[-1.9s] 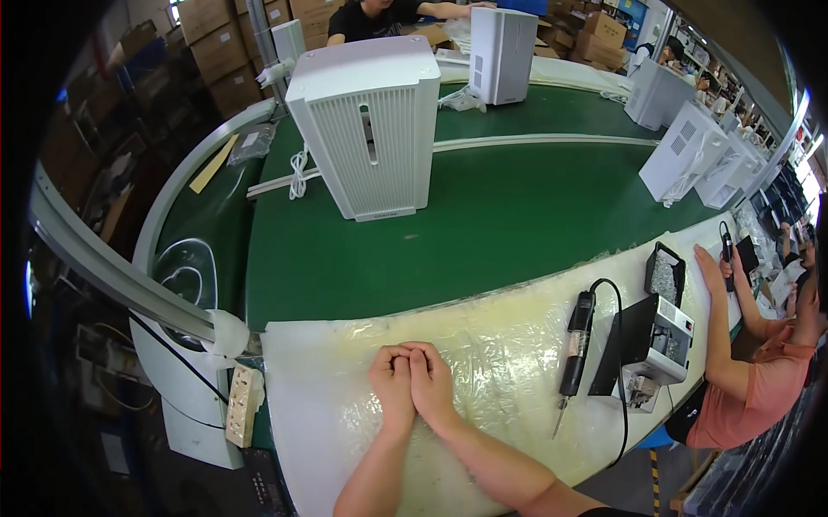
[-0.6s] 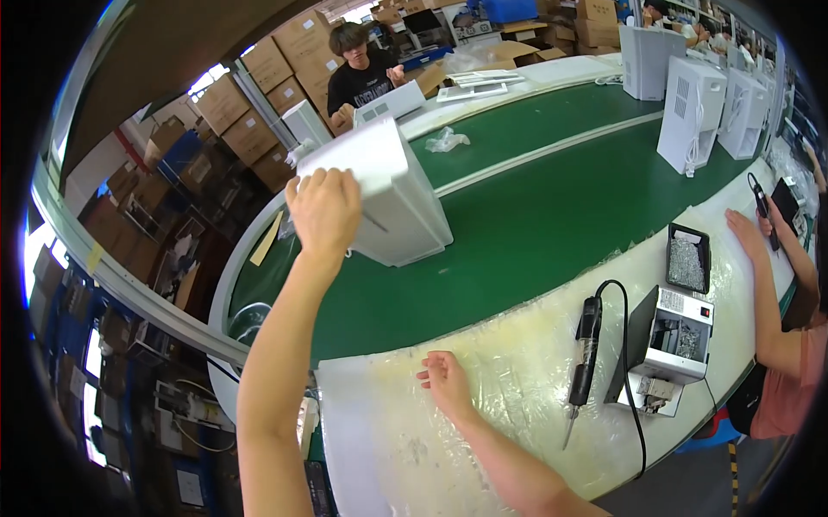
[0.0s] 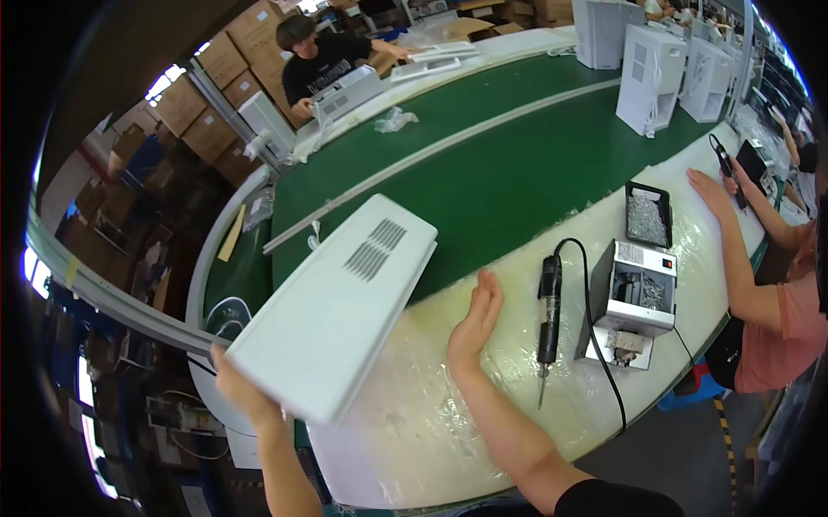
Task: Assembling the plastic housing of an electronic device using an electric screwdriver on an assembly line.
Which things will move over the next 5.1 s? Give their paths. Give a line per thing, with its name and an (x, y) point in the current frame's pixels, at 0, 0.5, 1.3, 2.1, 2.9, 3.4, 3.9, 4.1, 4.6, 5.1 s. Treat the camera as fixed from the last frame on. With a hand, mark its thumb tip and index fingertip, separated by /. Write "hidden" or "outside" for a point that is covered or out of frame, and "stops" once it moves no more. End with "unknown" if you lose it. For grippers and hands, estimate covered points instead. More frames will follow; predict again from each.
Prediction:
white plastic appliance housing with cord: (336, 308) (389, 438) (385, 448) (410, 478) (392, 479) (392, 479) (392, 479) (399, 481) (394, 477) (374, 492)
black electric screwdriver: (549, 313) (549, 313) (697, 350) (682, 378) (500, 470) (455, 424) (478, 360) (705, 344) (666, 374) (233, 516)
left hand: (225, 344)/(243, 337) (290, 470)/(316, 455) (349, 403)/(342, 373) (472, 437)/(455, 372) (472, 434)/(459, 376) (469, 431)/(454, 371) (466, 435)/(452, 375) (418, 456)/(405, 400) (362, 481)/(357, 437) (368, 476)/(363, 433)
right hand: (484, 292)/(488, 275) (503, 277)/(519, 257) (724, 330)/(712, 299) (693, 370)/(731, 295) outside/(666, 323) (365, 447)/(455, 266) (395, 377)/(455, 242) (692, 328)/(756, 267) (659, 355)/(674, 331) outside/(147, 434)

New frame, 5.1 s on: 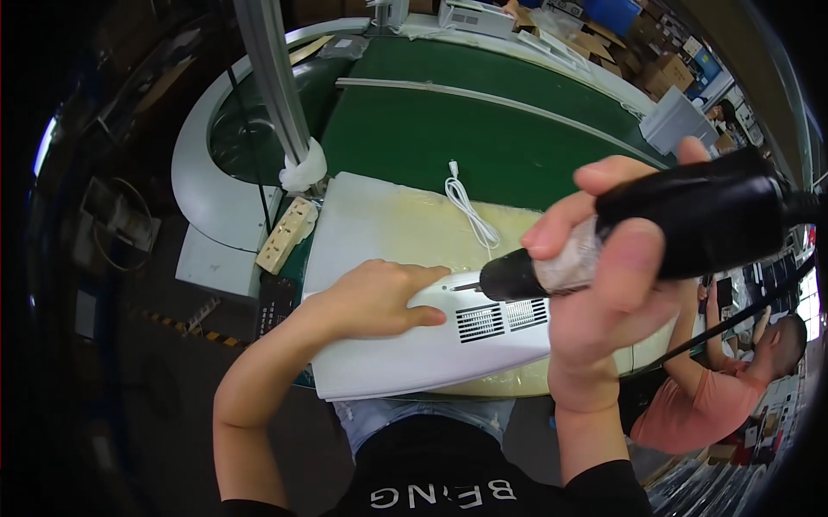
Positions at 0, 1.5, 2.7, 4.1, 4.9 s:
white plastic appliance housing with cord: (446, 336) (422, 327) (581, 279) (560, 266) (586, 279)
black electric screwdriver: (627, 230) (689, 324) (780, 160) (713, 306) (816, 192)
left hand: (441, 318)/(447, 274) (267, 282)/(295, 303) (631, 248)/(601, 201) (522, 212)/(502, 168) (493, 225)/(491, 177)
right hand: (649, 231)/(675, 132) (699, 309)/(705, 311) unknown

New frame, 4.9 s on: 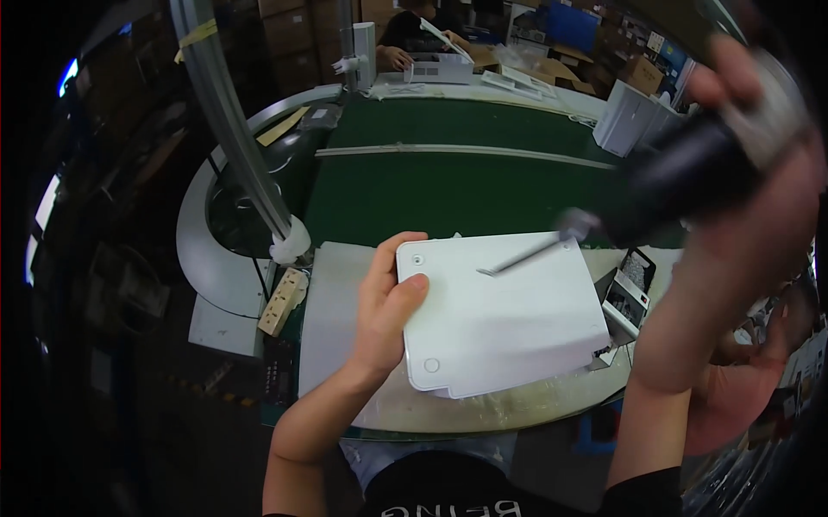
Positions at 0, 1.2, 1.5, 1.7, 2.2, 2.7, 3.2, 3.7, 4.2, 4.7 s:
white plastic appliance housing with cord: (502, 313) (496, 311) (496, 311) (496, 311) (497, 310) (483, 315) (444, 344) (458, 344) (448, 350) (446, 351)
black electric screwdriver: (718, 149) (485, 62) (484, 63) (461, 69) (421, 86) (754, 323) (666, 324) (667, 329) (524, 225) (503, 224)

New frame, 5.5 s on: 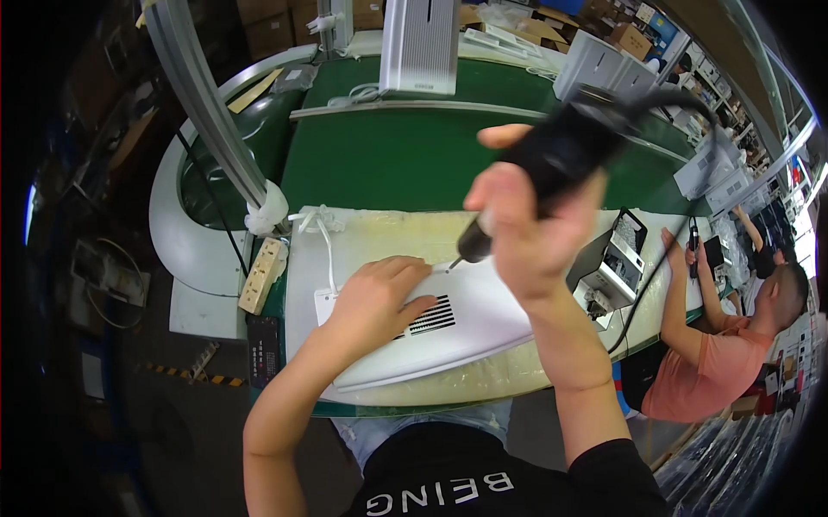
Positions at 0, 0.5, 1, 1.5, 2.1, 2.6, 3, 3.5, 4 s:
white plastic appliance housing with cord: (440, 326) (451, 309) (470, 308) (451, 322) (444, 325) (453, 323) (465, 302) (468, 305) (452, 323)
black electric screwdriver: (543, 171) (664, 300) (666, 304) (458, 228) (388, 192) (473, 208) (678, 295) (629, 304) (481, 238)
left hand: (425, 300)/(419, 270) (336, 309)/(326, 275) (383, 323)/(369, 290) (390, 321)/(375, 291) (391, 322)/(376, 292) (387, 323)/(373, 291) (366, 323)/(355, 290) (371, 326)/(356, 292) (390, 319)/(374, 287)
right hand: (515, 166)/(556, 125) (668, 284)/(686, 286) (716, 283)/(701, 224) (455, 218)/(515, 106) (341, 219)/(407, 96) (458, 223)/(510, 103) (688, 275)/(712, 277) (633, 285)/(646, 270) (534, 229)/(551, 107)

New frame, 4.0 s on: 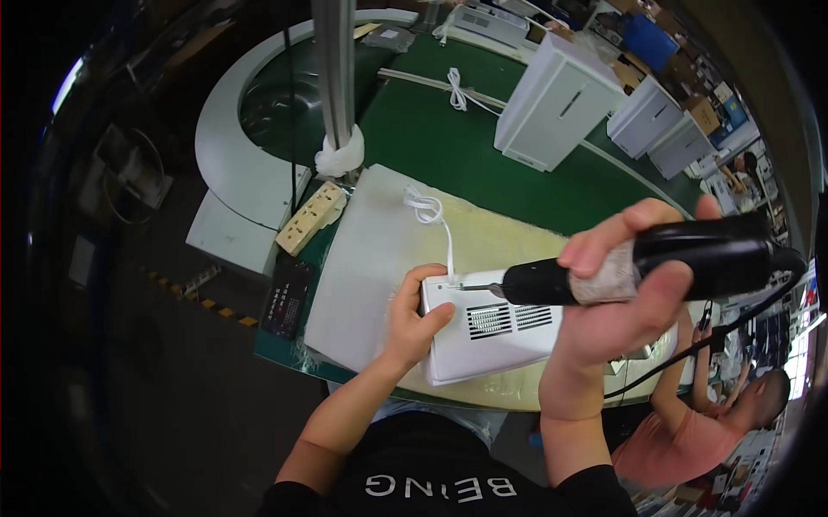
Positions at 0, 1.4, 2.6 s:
white plastic appliance housing with cord: (507, 328) (526, 320) (478, 255)
black electric screwdriver: (634, 269) (683, 360) (560, 380)
left hand: (449, 308)/(441, 271) (432, 298)/(433, 275) (451, 163)/(462, 141)
right hand: (698, 279)/(701, 190) (718, 374)/(731, 308) (574, 377)/(552, 354)

